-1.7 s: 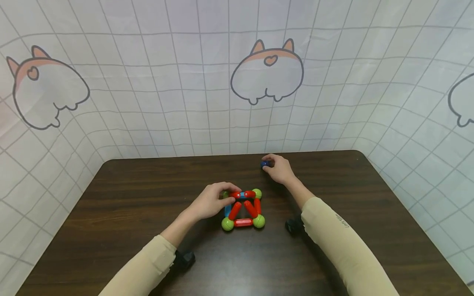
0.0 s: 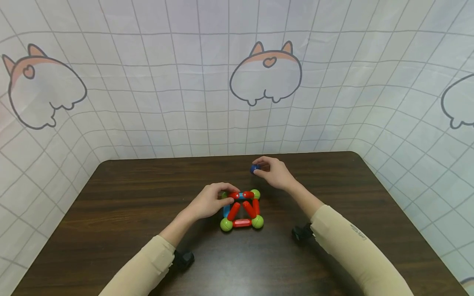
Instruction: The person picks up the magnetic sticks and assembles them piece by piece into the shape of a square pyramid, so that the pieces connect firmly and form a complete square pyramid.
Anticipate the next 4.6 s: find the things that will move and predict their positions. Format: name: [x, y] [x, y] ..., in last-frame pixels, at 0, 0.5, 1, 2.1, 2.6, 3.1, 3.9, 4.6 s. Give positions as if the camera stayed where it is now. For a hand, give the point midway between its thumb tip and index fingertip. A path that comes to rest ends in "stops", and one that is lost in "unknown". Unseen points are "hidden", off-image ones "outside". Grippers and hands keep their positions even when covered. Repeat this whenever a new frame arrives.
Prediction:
dark blue magnetic ball: [254, 169] [250, 178] [249, 184] [245, 190] [245, 191] [242, 192] [242, 197] [242, 197]
left hand: [237, 195] [237, 194] [236, 194] [226, 199] stops
right hand: [252, 167] [248, 176] [247, 182] [243, 188] [242, 188] [241, 190] [254, 193] [251, 199]

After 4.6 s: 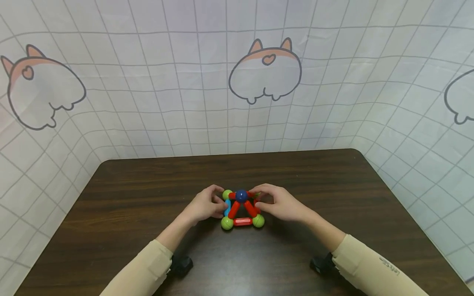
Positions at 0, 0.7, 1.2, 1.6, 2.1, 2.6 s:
left hand: [226, 197] [229, 195] [229, 196] [228, 193] [238, 193] [241, 195]

